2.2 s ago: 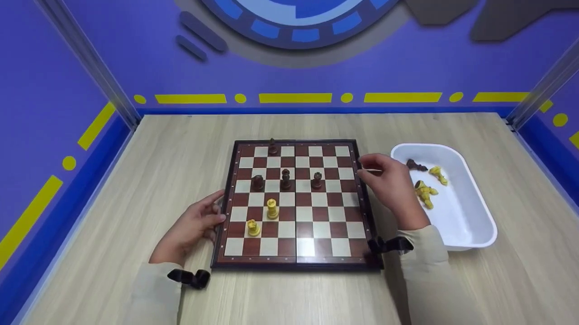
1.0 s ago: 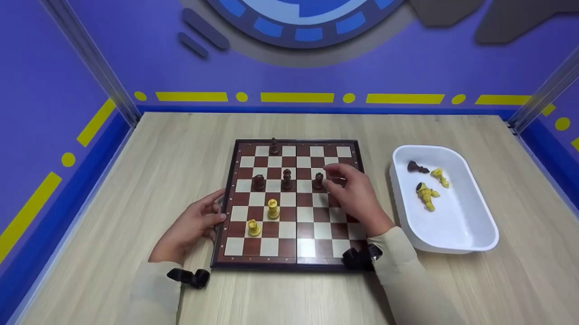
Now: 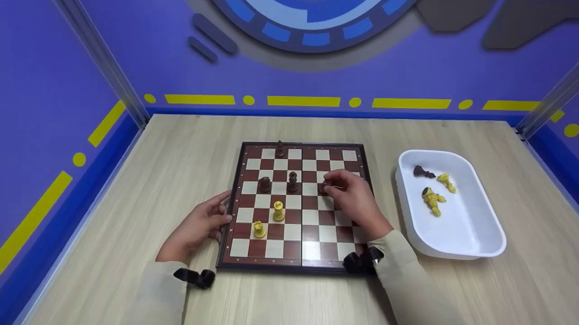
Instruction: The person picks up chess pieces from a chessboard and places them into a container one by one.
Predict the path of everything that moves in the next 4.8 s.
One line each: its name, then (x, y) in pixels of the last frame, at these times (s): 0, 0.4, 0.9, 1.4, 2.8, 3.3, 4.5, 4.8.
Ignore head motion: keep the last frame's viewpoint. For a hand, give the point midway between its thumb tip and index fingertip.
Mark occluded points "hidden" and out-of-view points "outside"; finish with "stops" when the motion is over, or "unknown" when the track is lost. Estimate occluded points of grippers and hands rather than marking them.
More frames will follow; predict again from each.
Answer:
dark brown chess piece: (324, 188) (324, 187) (323, 187) (325, 187) (356, 175) (372, 173) (410, 169) (415, 170)
right hand: (328, 186) (328, 186) (328, 183) (330, 183) (359, 170) (374, 166) (411, 164) (415, 165)

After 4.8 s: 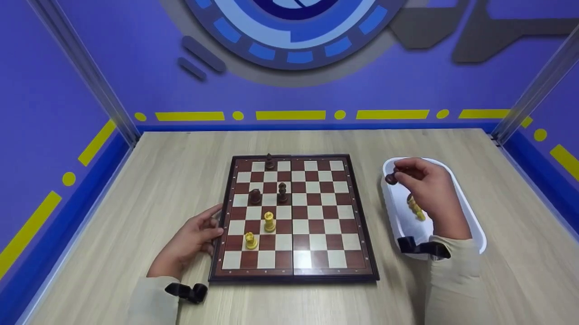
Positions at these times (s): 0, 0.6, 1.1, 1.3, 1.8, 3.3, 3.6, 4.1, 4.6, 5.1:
dark brown chess piece: (393, 177) (399, 181) (400, 184) (400, 198) (394, 185) stops
right hand: (397, 172) (401, 175) (401, 179) (402, 179) (396, 179) (348, 186) (338, 188) (324, 196) (307, 204) (287, 210)

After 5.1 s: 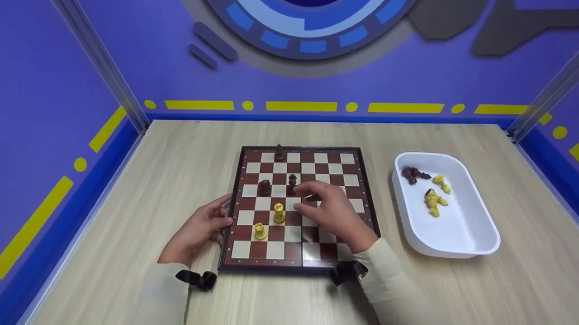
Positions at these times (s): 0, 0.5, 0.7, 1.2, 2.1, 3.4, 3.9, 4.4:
tall yellow chess piece: (279, 212) (279, 212) (279, 212) (279, 213) (294, 198) (347, 177) (375, 170) (402, 166)
right hand: (297, 201) (285, 207) (282, 209) (279, 211) (295, 196) (349, 172) (378, 163) (406, 159)

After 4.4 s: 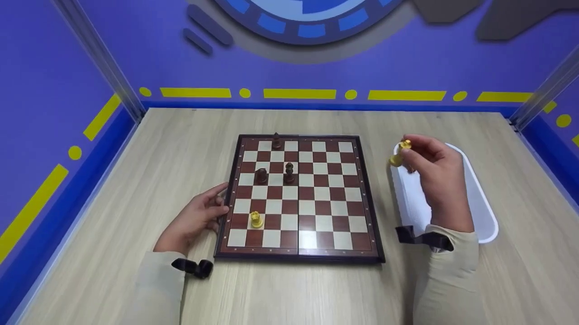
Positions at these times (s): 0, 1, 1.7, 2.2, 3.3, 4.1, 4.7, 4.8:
tall yellow chess piece: (400, 153) (412, 175) stops
right hand: (405, 147) (430, 147) (403, 148) (373, 152) (314, 174) (292, 187) (277, 197) (274, 199)

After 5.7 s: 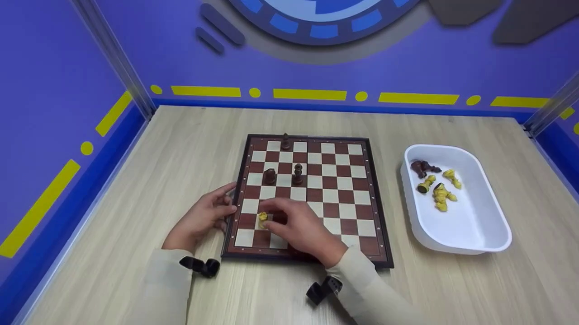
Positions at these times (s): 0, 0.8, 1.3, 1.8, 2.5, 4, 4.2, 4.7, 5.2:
short yellow chess rook: (263, 219) (263, 219) (264, 219) (264, 217) (274, 208) (309, 186) (314, 184) (332, 178) (352, 170)
right hand: (265, 217) (263, 219) (264, 216) (265, 214) (275, 206) (313, 186) (317, 184) (335, 176) (357, 167)

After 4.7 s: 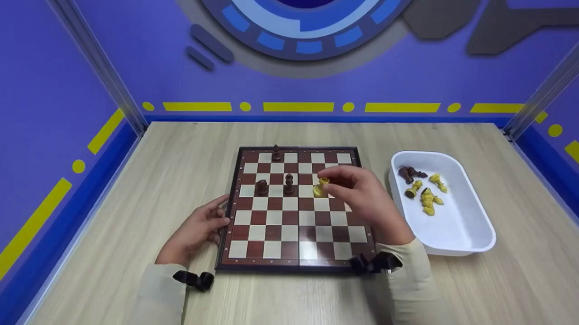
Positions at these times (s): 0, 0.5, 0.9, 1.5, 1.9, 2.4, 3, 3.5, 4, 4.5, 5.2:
short yellow chess rook: (321, 187) (340, 178) (356, 173) (375, 167) (384, 166) (400, 165) (408, 168) (409, 171) (406, 190) stops
right hand: (324, 185) (344, 175) (361, 169) (381, 165) (392, 164) (407, 162) (414, 161) (415, 166) (416, 166) (409, 167) (395, 167)

